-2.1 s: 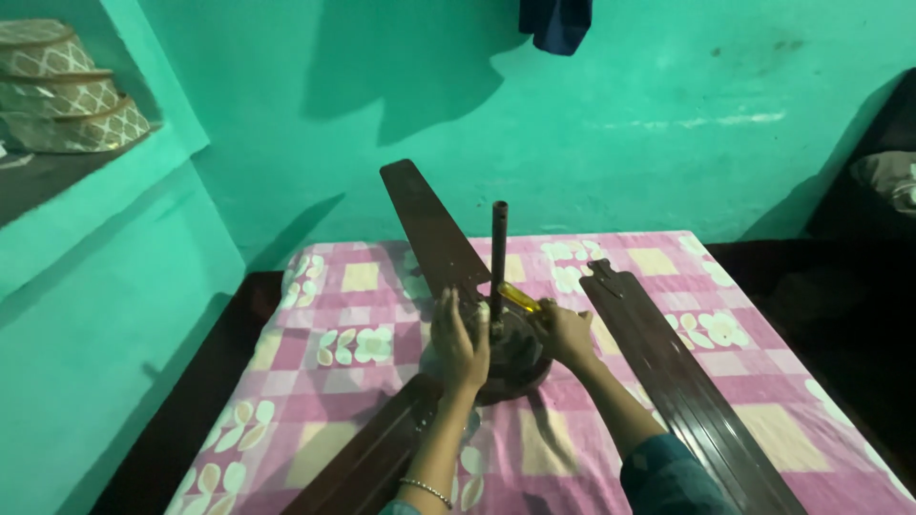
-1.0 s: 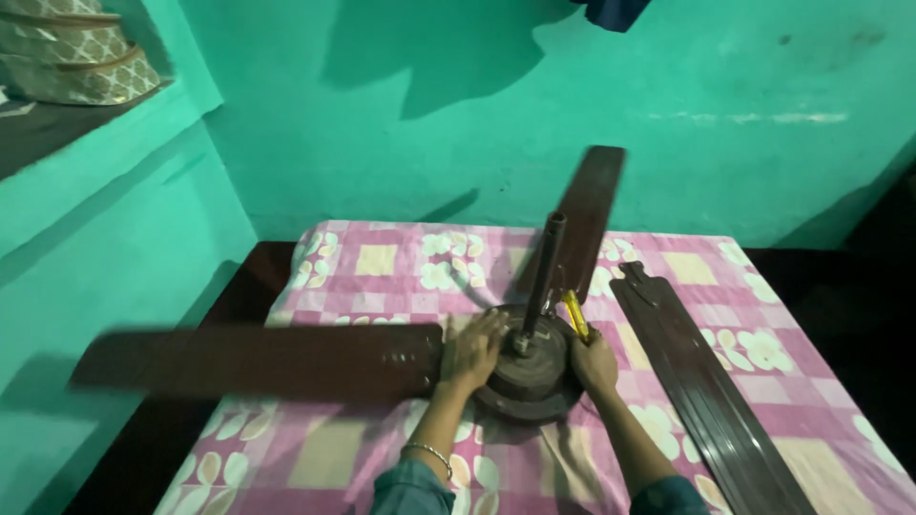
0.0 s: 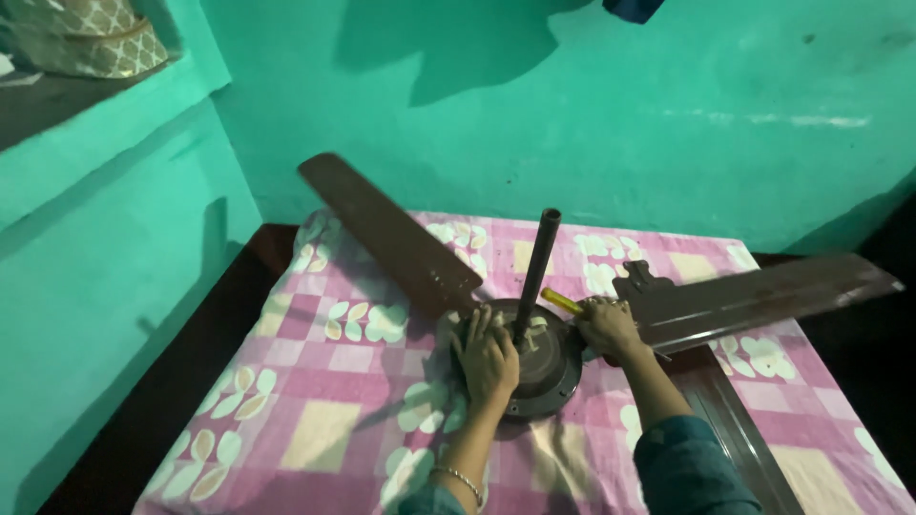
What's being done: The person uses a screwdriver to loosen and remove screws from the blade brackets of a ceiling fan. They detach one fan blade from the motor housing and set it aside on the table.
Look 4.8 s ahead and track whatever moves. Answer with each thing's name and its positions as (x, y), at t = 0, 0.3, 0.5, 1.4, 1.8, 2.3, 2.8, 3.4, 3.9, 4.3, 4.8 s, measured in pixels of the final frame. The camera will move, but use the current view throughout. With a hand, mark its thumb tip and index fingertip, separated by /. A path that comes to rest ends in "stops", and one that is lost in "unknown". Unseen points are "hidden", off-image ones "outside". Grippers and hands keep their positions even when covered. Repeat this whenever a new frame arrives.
yellow-handled screwdriver: (574, 308) (595, 336) (595, 344) (630, 318) (623, 316) (621, 316) (599, 313) (579, 304) (593, 307) (600, 316) (601, 321)
left hand: (499, 327)/(497, 313) (504, 325)/(505, 311) (517, 333)/(493, 306) (570, 372)/(511, 322) stops
right hand: (579, 319)/(583, 312) (597, 349)/(609, 339) (591, 358)/(605, 350) (620, 324)/(619, 312) (616, 325)/(614, 315) (614, 327)/(611, 322) (595, 327)/(616, 263) (573, 312)/(584, 292) (588, 287)/(600, 254) (608, 297)/(609, 271) (606, 288)/(617, 260)

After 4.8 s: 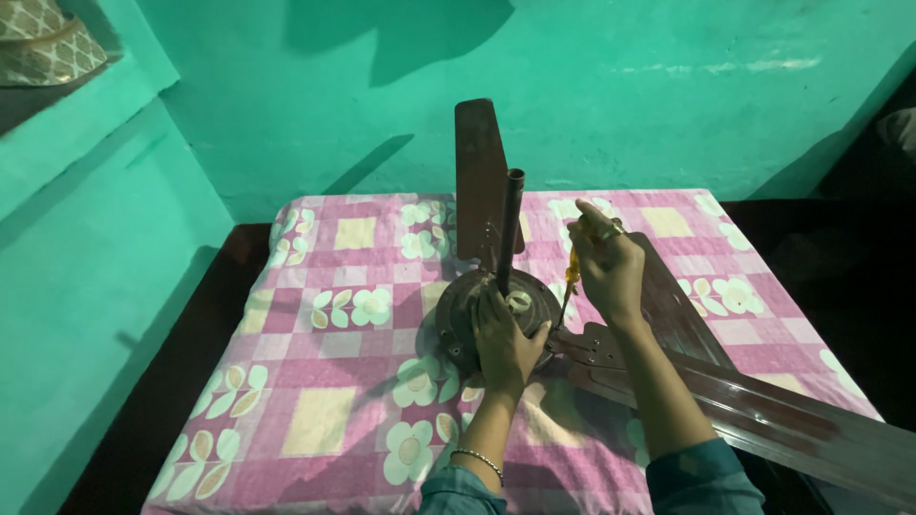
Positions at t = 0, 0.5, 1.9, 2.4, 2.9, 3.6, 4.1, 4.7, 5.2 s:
right hand: (574, 234)/(583, 205) (586, 230)/(595, 209) (566, 232)/(572, 213) (578, 226)/(588, 207) (584, 230)/(598, 203) (561, 231)/(579, 217) (569, 226)/(585, 216) (589, 228)/(602, 202) (576, 232)/(586, 207)

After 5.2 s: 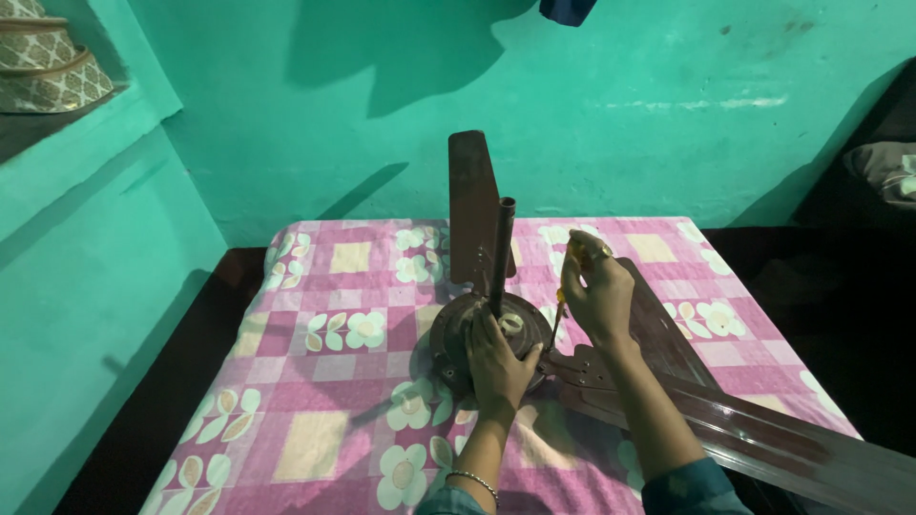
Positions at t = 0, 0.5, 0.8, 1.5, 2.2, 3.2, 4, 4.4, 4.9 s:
left hand: (540, 344)/(483, 306) (539, 344)/(482, 305) (538, 344)/(483, 305) (539, 342)/(484, 304) (540, 345)/(484, 306) (539, 345)/(482, 305) (539, 339)/(482, 304) (559, 285)/(566, 251) (565, 284)/(569, 255)

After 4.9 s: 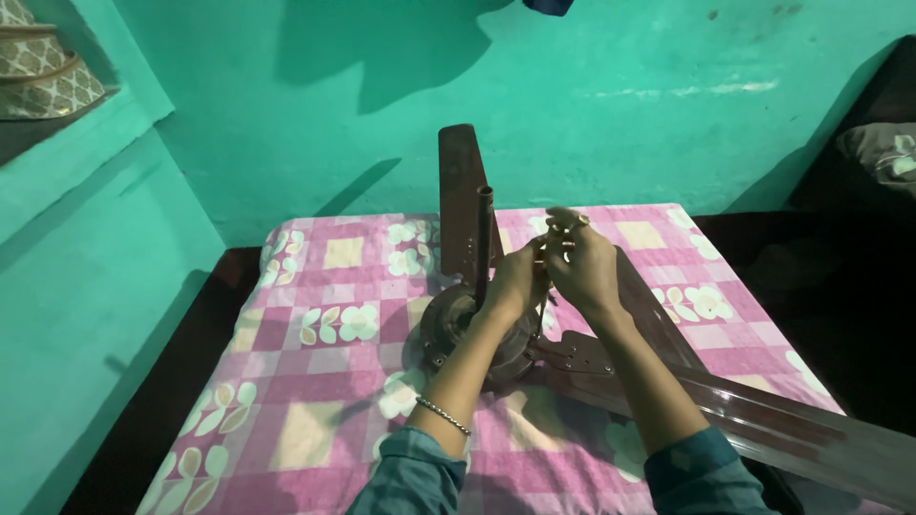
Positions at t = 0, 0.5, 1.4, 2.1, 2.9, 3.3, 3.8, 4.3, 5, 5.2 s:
yellow-handled screwdriver: (547, 270) (549, 275) (548, 271) (549, 272) (519, 259) (532, 259) (535, 257) (539, 265) (546, 274) (548, 274)
small dark screw: (540, 336) (540, 336) (540, 336) (540, 336) (544, 321) (572, 293) (573, 285) hidden hidden hidden
left hand: (549, 266)/(554, 237) (550, 269)/(549, 253) (549, 263)/(541, 253) (552, 272)/(540, 263) (539, 258)/(516, 251) (547, 259)/(534, 255) (547, 257)/(539, 254) (555, 261)/(536, 239) (562, 282)/(543, 263) (562, 283)/(546, 264)
right hand: (551, 232)/(551, 210) (551, 241)/(550, 215) (541, 246)/(557, 218) (545, 242)/(553, 205) (543, 327)/(542, 319) (573, 302)/(572, 294) (573, 290)/(571, 290) (552, 302)/(547, 288) (543, 326)/(541, 315) (541, 327)/(540, 314)

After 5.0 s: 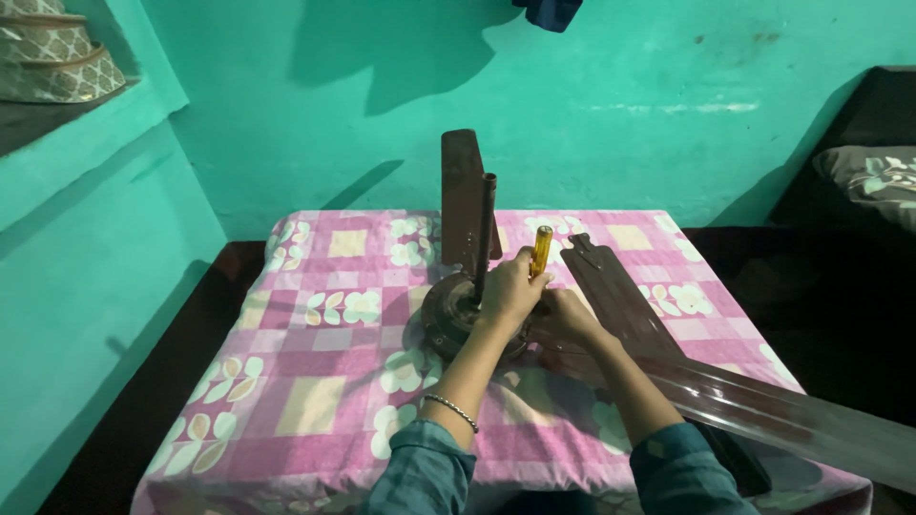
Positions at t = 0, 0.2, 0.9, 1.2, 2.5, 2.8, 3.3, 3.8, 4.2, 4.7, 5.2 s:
left hand: (552, 274)/(535, 256) (552, 276)/(537, 258) (550, 278)/(540, 259) (548, 277)/(538, 260) (488, 302)/(464, 287) (488, 302)/(461, 284) (486, 294)/(460, 272) (483, 295)/(464, 287) stops
right hand: (533, 318)/(531, 307) (531, 319)/(530, 307) (528, 323)/(527, 309) (541, 284)/(543, 261) (524, 236)/(523, 222) (537, 232)/(532, 239) (550, 234)/(547, 244) (559, 230)/(552, 241) (549, 228)/(543, 224) (539, 232)/(545, 211) (534, 234)/(549, 205)

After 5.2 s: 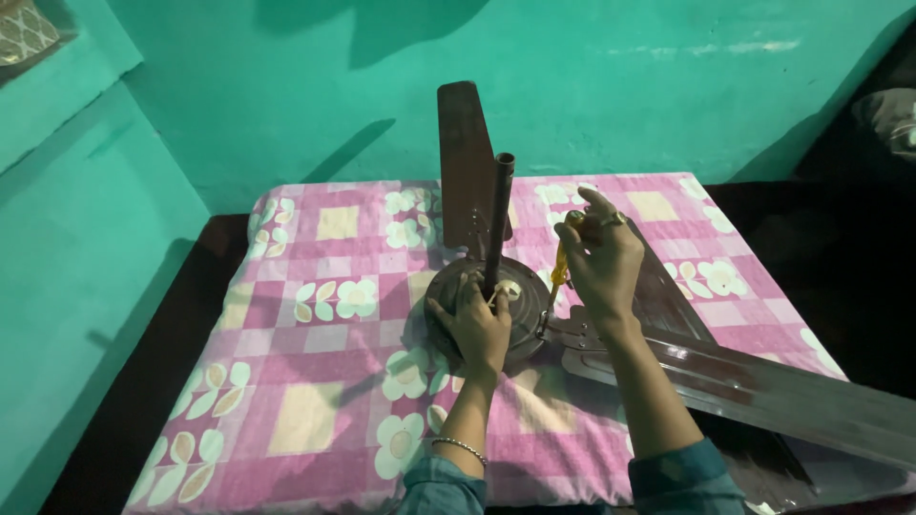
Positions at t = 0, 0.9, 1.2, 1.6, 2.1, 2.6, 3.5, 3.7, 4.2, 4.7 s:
left hand: (502, 291)/(477, 278) (555, 298)/(536, 257) (564, 262)/(563, 254) (566, 271)/(570, 250) (556, 266)/(549, 258) (561, 265)/(547, 261) (572, 274)/(566, 259) (570, 279)/(563, 273) (570, 277)/(560, 274) (566, 286)/(551, 277)
right hand: (562, 227)/(580, 192) (561, 243)/(570, 221) (559, 245)/(565, 220) (566, 236)/(561, 210) (558, 243)/(554, 210) (559, 250)/(555, 206) (571, 237)/(568, 207) (573, 242)/(565, 216) (557, 238)/(558, 208) (559, 240)/(551, 211)

